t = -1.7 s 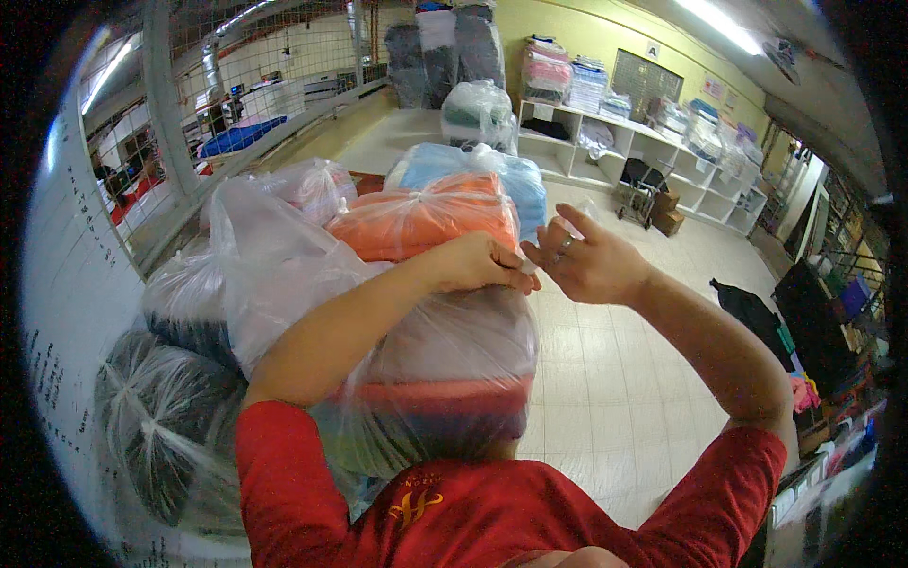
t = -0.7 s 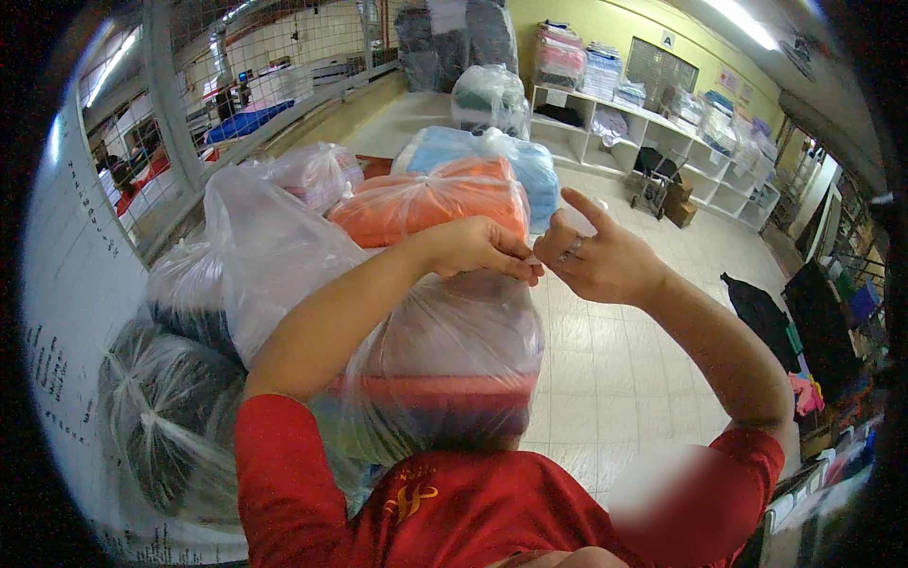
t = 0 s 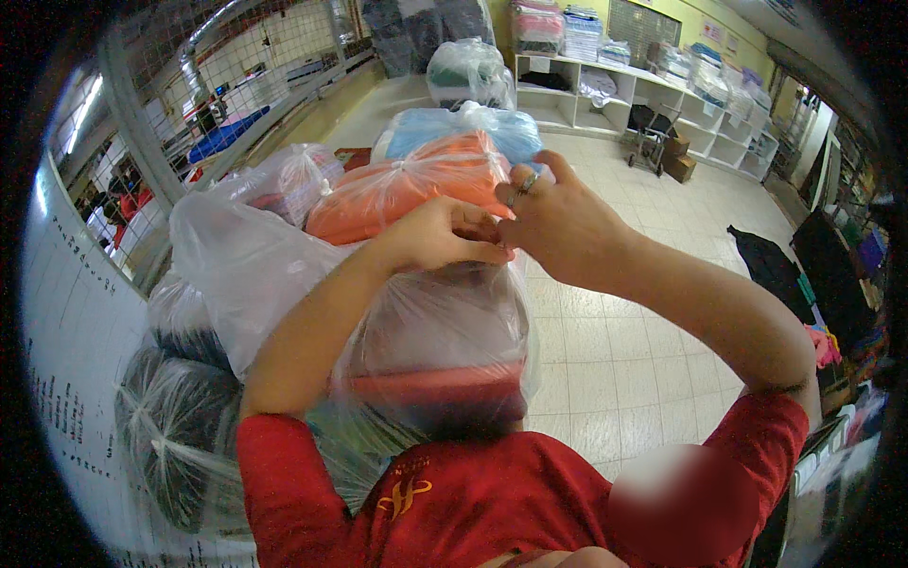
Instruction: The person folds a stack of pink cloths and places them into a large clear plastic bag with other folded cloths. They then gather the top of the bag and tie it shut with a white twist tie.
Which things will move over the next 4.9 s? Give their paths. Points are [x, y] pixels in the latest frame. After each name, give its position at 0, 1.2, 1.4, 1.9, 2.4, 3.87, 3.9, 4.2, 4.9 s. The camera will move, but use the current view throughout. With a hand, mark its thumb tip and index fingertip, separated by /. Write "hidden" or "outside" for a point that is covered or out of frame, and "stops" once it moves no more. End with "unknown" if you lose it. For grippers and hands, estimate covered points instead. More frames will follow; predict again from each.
clear plastic bag of multicolored folded cloths: [418, 345] [416, 343] [410, 349] [415, 345] [416, 351] [437, 336] [437, 335] [435, 331] [426, 338]
left hand: [503, 260]/[498, 249] [495, 263]/[498, 250] [491, 256]/[490, 240] [483, 229]/[493, 221] [488, 235]/[491, 229] [490, 269]/[487, 256] [490, 270]/[487, 258] [489, 268]/[487, 252] [487, 265]/[493, 251]
right hand: [524, 231]/[511, 227] [431, 221]/[426, 215] [475, 151]/[486, 148] [453, 245]/[449, 241] [509, 258]/[488, 259] [503, 258]/[500, 250] [503, 259]/[501, 251] [507, 270]/[501, 258] [510, 260]/[501, 258]

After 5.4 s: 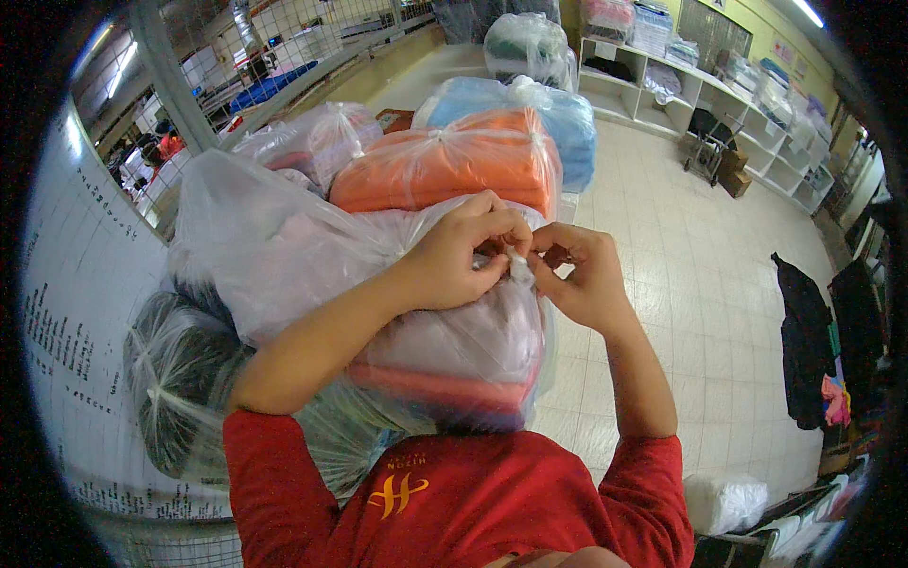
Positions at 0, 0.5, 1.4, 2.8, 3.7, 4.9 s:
clear plastic bag of multicolored folded cloths: [428, 331] [441, 313] [430, 308] [462, 328] [424, 333] [386, 371]
left hand: [503, 262]/[516, 254] [492, 263]/[506, 263] [495, 264]/[512, 261] [482, 246]/[489, 243] [426, 243]/[430, 222] [514, 262]/[513, 245]
right hand: [533, 257]/[528, 252] [550, 221]/[543, 219] [528, 236]/[525, 266] [513, 406]/[510, 410] [600, 319]/[600, 321] [537, 232]/[532, 253]

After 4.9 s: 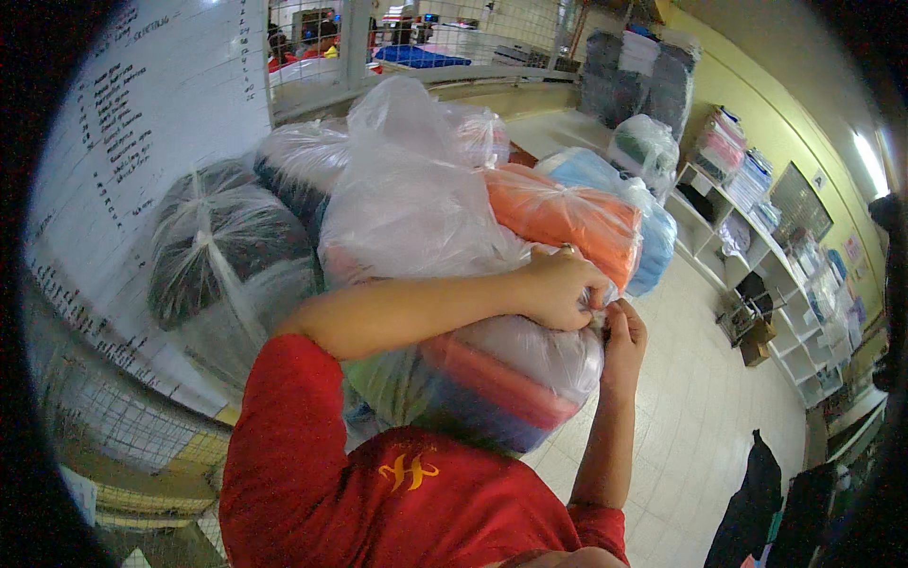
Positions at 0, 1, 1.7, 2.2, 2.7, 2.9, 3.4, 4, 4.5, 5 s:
clear plastic bag of multicolored folded cloths: [468, 348] [427, 323] [396, 292] [419, 309] [400, 309] [406, 301] [429, 318] stops
left hand: [587, 319]/[592, 306] [418, 223]/[394, 171] [438, 150]/[443, 118] [412, 64]/[433, 91] [457, 120]/[434, 87] [411, 179]/[394, 146] [444, 176]/[447, 182] [441, 192]/[431, 199] [439, 201]/[456, 192] [441, 199]/[451, 186]
right hand: [613, 305]/[601, 318] [489, 200]/[482, 111] [428, 141]/[412, 134] [459, 177]/[448, 162] [392, 194]/[404, 173] [407, 181]/[415, 168] [433, 160]/[445, 150] [438, 127]/[431, 106] [390, 191]/[425, 188] [425, 211]/[438, 195]

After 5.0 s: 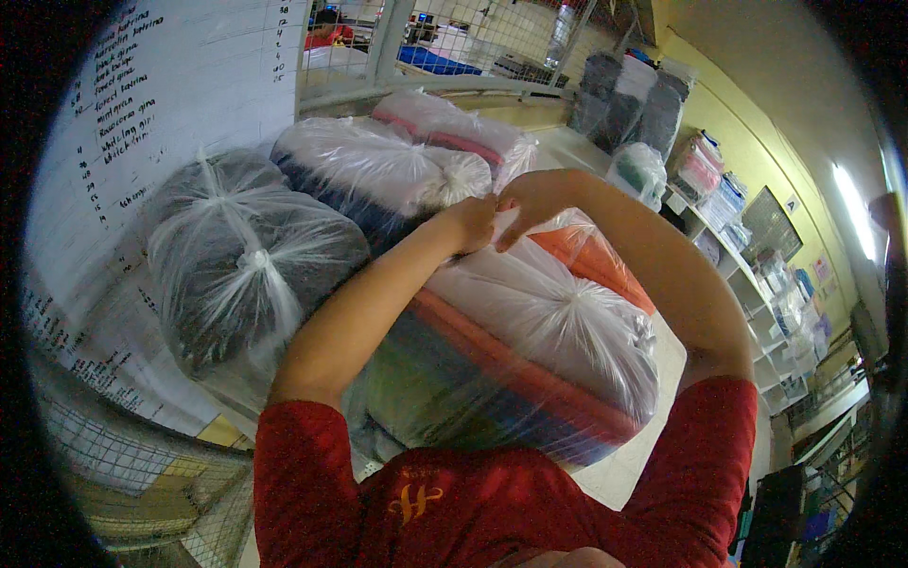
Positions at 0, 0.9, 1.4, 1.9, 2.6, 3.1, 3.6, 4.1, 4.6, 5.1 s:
left hand: [490, 224]/[496, 211] [483, 216]/[474, 211] [500, 211]/[484, 194] [480, 233]/[470, 215] [476, 220]/[464, 213] [477, 216]/[470, 207] [473, 217]/[465, 211] [479, 228]/[466, 212] [485, 228]/[478, 226] [472, 228]/[476, 218]
right hand: [497, 242]/[500, 224] [498, 207]/[483, 200] [493, 194]/[477, 188] [514, 208]/[503, 195] [489, 211]/[485, 206] [494, 219]/[491, 208] [486, 206]/[483, 198] [500, 227]/[501, 214] [493, 197]/[486, 183] [450, 171]/[452, 157]

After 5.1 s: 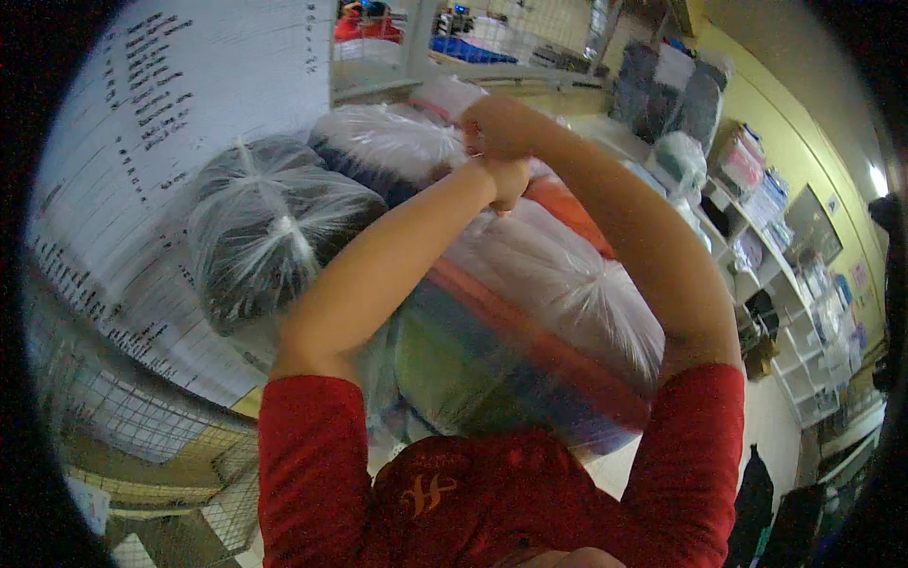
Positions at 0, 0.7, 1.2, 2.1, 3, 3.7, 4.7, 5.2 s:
clear plastic bag of multicolored folded cloths: [518, 327] [519, 328] [521, 331] [519, 332] [520, 351] [521, 345] [520, 343] [519, 336]
left hand: [500, 208]/[504, 198] [482, 199]/[476, 194] [492, 203]/[484, 198] [496, 214]/[494, 203] [504, 224]/[500, 203] [500, 214]/[491, 195] [497, 214]/[485, 200] [494, 211]/[495, 196]
right hand: [473, 151]/[475, 137] [468, 221]/[465, 208] [516, 200]/[518, 199] [506, 202]/[497, 193] [510, 218]/[499, 210] [511, 211]/[500, 204] [499, 217]/[497, 209] [504, 206]/[494, 203]

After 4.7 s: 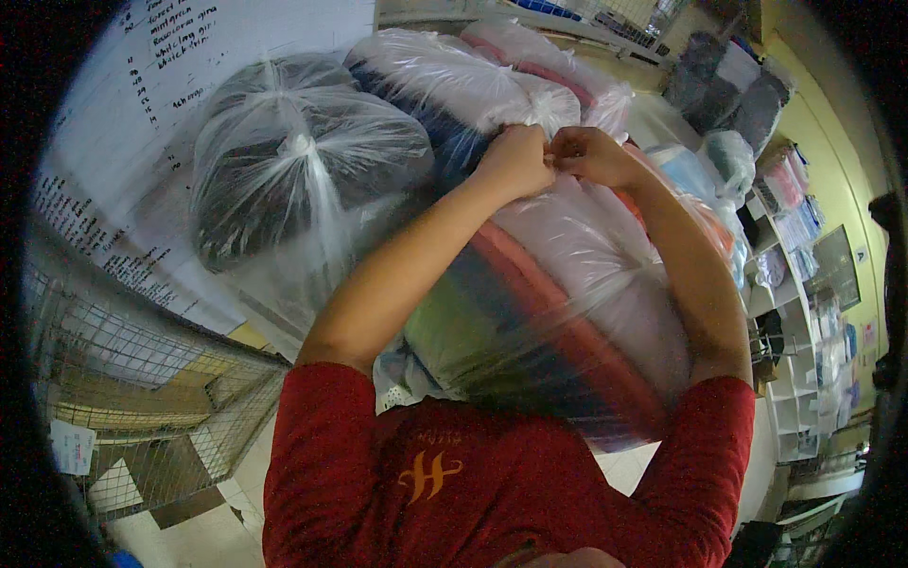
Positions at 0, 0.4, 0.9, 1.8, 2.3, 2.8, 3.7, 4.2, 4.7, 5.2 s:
clear plastic bag of multicolored folded cloths: [546, 310] [547, 302] [547, 302] [551, 297] [551, 296] [556, 301] [538, 293] [551, 293] [558, 308] [552, 307]
left hand: [547, 166]/[537, 148] [545, 162]/[550, 146] [539, 166]/[545, 152] [550, 158]/[556, 150] [553, 155]/[542, 140] [555, 159]/[547, 149] [558, 163]/[557, 165] [542, 176]/[548, 162] [548, 159]/[539, 153] [531, 160]/[521, 154]
right hand: [550, 169]/[547, 161] [557, 159]/[545, 153] [548, 160]/[543, 160] [590, 74]/[580, 63] [565, 133]/[547, 98] [573, 147]/[561, 139] [537, 119]/[535, 114] [559, 110]/[550, 94] [542, 158]/[546, 140] [530, 177]/[518, 152]

